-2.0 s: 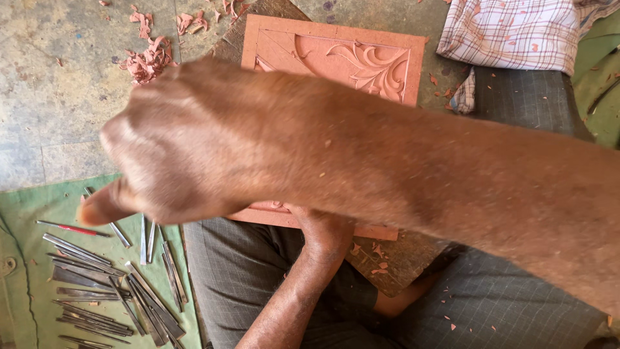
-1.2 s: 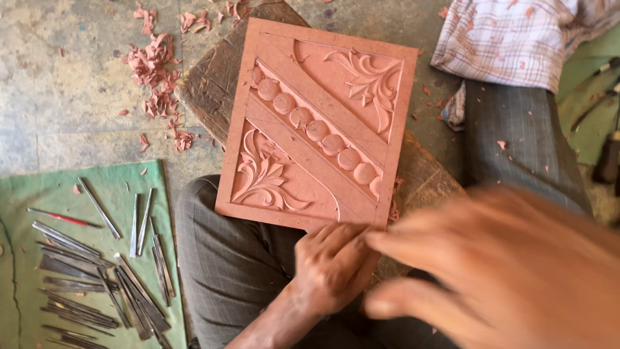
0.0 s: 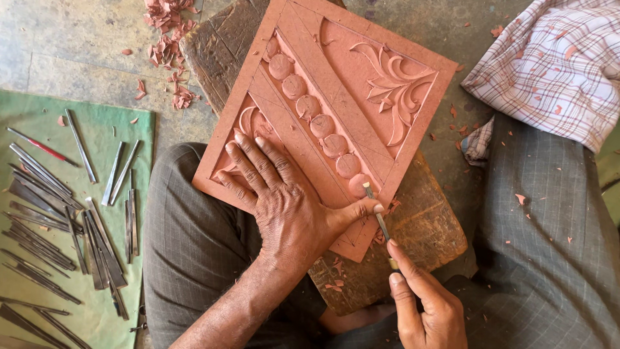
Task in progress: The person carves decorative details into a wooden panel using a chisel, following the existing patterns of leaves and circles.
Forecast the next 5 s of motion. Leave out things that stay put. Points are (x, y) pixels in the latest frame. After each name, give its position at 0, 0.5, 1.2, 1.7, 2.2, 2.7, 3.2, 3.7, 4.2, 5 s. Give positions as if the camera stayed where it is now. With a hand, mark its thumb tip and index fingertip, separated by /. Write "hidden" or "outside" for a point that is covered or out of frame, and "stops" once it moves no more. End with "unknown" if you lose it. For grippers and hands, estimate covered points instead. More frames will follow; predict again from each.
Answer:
chisel with dark handle and brass ferrule: (395, 262) (394, 252) (400, 259) (403, 257) (402, 253) (405, 254) (411, 251) stops
left hand: (376, 209)/(256, 141) (372, 202)/(257, 139) (375, 204)/(260, 141) (376, 201)/(258, 139) (374, 197)/(261, 141) (375, 196)/(258, 138) (376, 195)/(258, 137) (377, 198)/(260, 139) (372, 191)/(259, 134) (372, 193)/(262, 136)
right hand: (395, 275)/(394, 244) (395, 268)/(392, 237) (400, 274)/(398, 242) (406, 271)/(401, 238) (406, 269)/(400, 235) (407, 268)/(402, 233) (415, 266)/(405, 232) (415, 271)/(408, 238) (413, 263)/(407, 229) (413, 264)/(406, 230)

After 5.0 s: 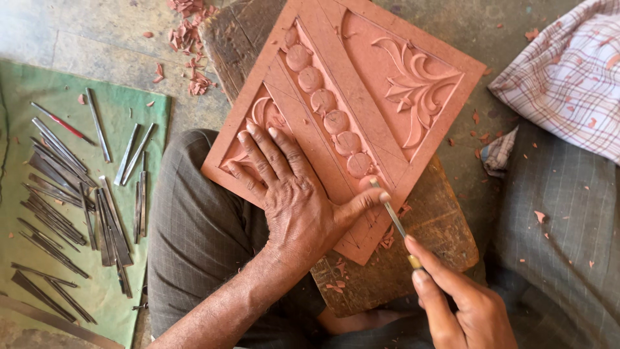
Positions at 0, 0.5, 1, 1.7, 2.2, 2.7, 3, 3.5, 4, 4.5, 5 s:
chisel with dark handle and brass ferrule: (416, 262) (417, 264) (423, 239) (427, 268) (426, 268) (433, 264) (435, 262) (441, 252) (444, 248) (434, 245) (420, 277)
left hand: (381, 198)/(271, 129) (380, 201)/(273, 131) (377, 204)/(267, 132) (387, 211)/(265, 142) (385, 207)/(266, 142) (385, 203)/(268, 141) (383, 199)/(268, 140) (382, 196)/(269, 139) (383, 197)/(267, 140) (376, 194)/(271, 139) (382, 206)/(267, 139)
right hand: (418, 277)/(413, 240) (419, 280)/(414, 244) (431, 262)/(432, 220) (419, 253)/(405, 212) (412, 247)/(398, 210) (419, 242)/(401, 210) (415, 237)/(399, 206) (411, 225)/(397, 199) (417, 224)/(403, 201) (405, 219)/(391, 190) (411, 253)/(404, 213)

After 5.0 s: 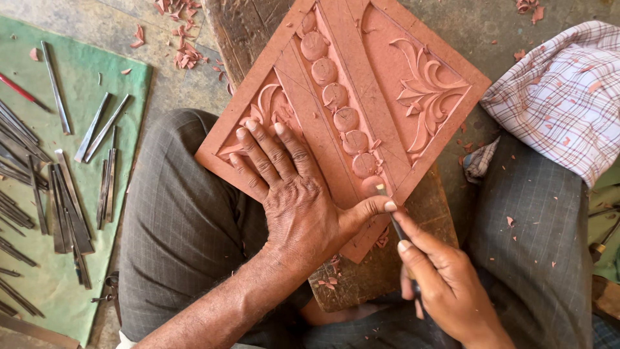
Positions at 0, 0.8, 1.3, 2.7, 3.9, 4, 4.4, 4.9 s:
chisel with dark handle and brass ferrule: (412, 271) (408, 268) (410, 262) (410, 267) (416, 264) (415, 263) (415, 253) (402, 272)
left hand: (388, 205)/(275, 127) (383, 194)/(279, 128) (380, 190)/(278, 125) (381, 191)/(280, 129) (377, 188)/(278, 128) (377, 188)/(278, 129) (371, 185)/(276, 129) (374, 194)/(280, 130)
right hand: (405, 250)/(397, 210) (395, 242)/(386, 202) (396, 239)/(384, 198) (392, 238)/(383, 200) (394, 234)/(388, 203) (394, 233)/(388, 203) (396, 220)/(388, 184) (387, 241)/(387, 202)

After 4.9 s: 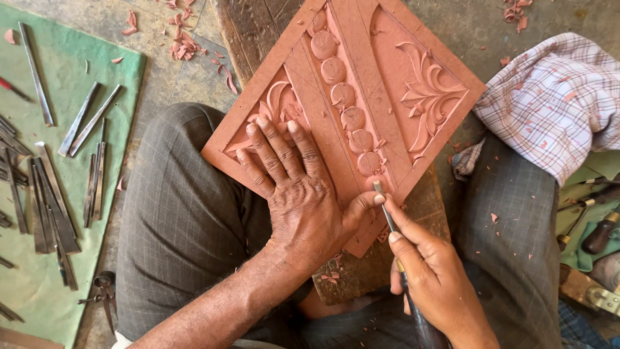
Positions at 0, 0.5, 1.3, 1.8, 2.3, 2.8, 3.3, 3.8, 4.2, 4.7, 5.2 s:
chisel with dark handle and brass ferrule: (402, 265) (403, 265) (403, 263) (409, 263) (402, 262) (454, 246) (422, 275) (395, 268) (396, 267) (401, 264) (408, 261)
left hand: (382, 192)/(288, 125) (377, 187)/(287, 126) (377, 187)/(291, 126) (380, 189)/(292, 126) (376, 190)/(295, 128) (360, 214)/(296, 141) (375, 275)/(375, 250) (383, 199)/(281, 120) (382, 195)/(282, 119) stops
right hand: (389, 236)/(386, 198) (388, 235)/(381, 200) (387, 232)/(383, 198) (393, 232)/(389, 195) (385, 229)/(381, 194) (445, 217)/(450, 174) (421, 253)/(419, 210) (390, 243)/(380, 207) (389, 242)/(376, 206) (393, 239)/(379, 208) (397, 236)/(383, 208)

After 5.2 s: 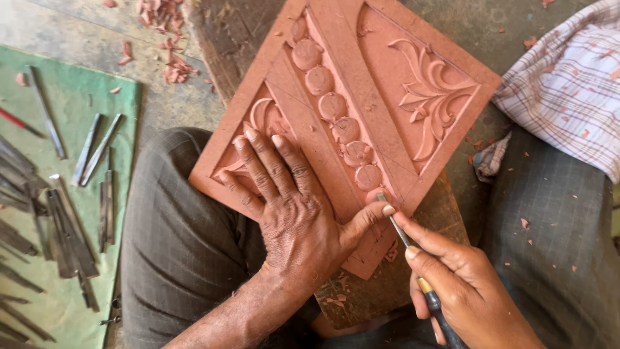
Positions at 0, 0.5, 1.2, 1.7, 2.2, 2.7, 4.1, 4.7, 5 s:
chisel with dark handle and brass ferrule: (425, 284) (424, 274) (433, 268) (428, 281) (434, 281) (440, 272) (467, 267) (441, 265) (450, 257)
right hand: (410, 256)/(397, 223) (409, 248)/(393, 213) (413, 236)/(394, 201) (418, 253)/(395, 214) (421, 250)/(394, 216) (426, 243)/(395, 212) (450, 238)/(428, 191) (420, 238)/(388, 204) (423, 231)/(390, 201)

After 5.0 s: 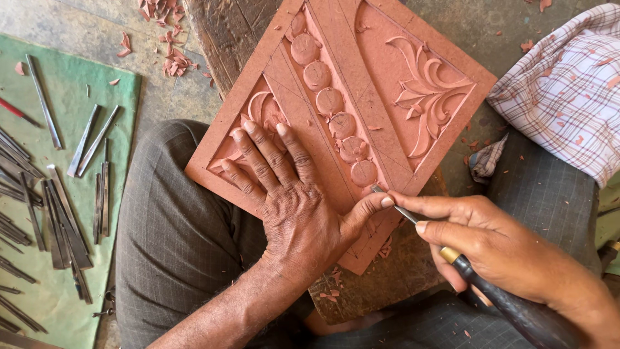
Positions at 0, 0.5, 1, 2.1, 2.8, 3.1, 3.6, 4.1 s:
chisel with dark handle and brass ferrule: (450, 254) (441, 254) (432, 273) (463, 251) (468, 261) (430, 282) (400, 281) (411, 268)
left hand: (386, 202)/(276, 131) (375, 206)/(280, 133) (392, 209)/(276, 131) (387, 199)/(275, 128) (367, 211)/(273, 131) (364, 220)/(270, 139) (383, 211)/(276, 132) (380, 198)/(278, 128)
right hand: (424, 227)/(391, 197) (427, 225)/(406, 183) (418, 242)/(392, 206) (432, 223)/(399, 199) (454, 232)/(451, 175) (427, 252)/(426, 208) (389, 250)/(384, 206) (392, 241)/(382, 203)

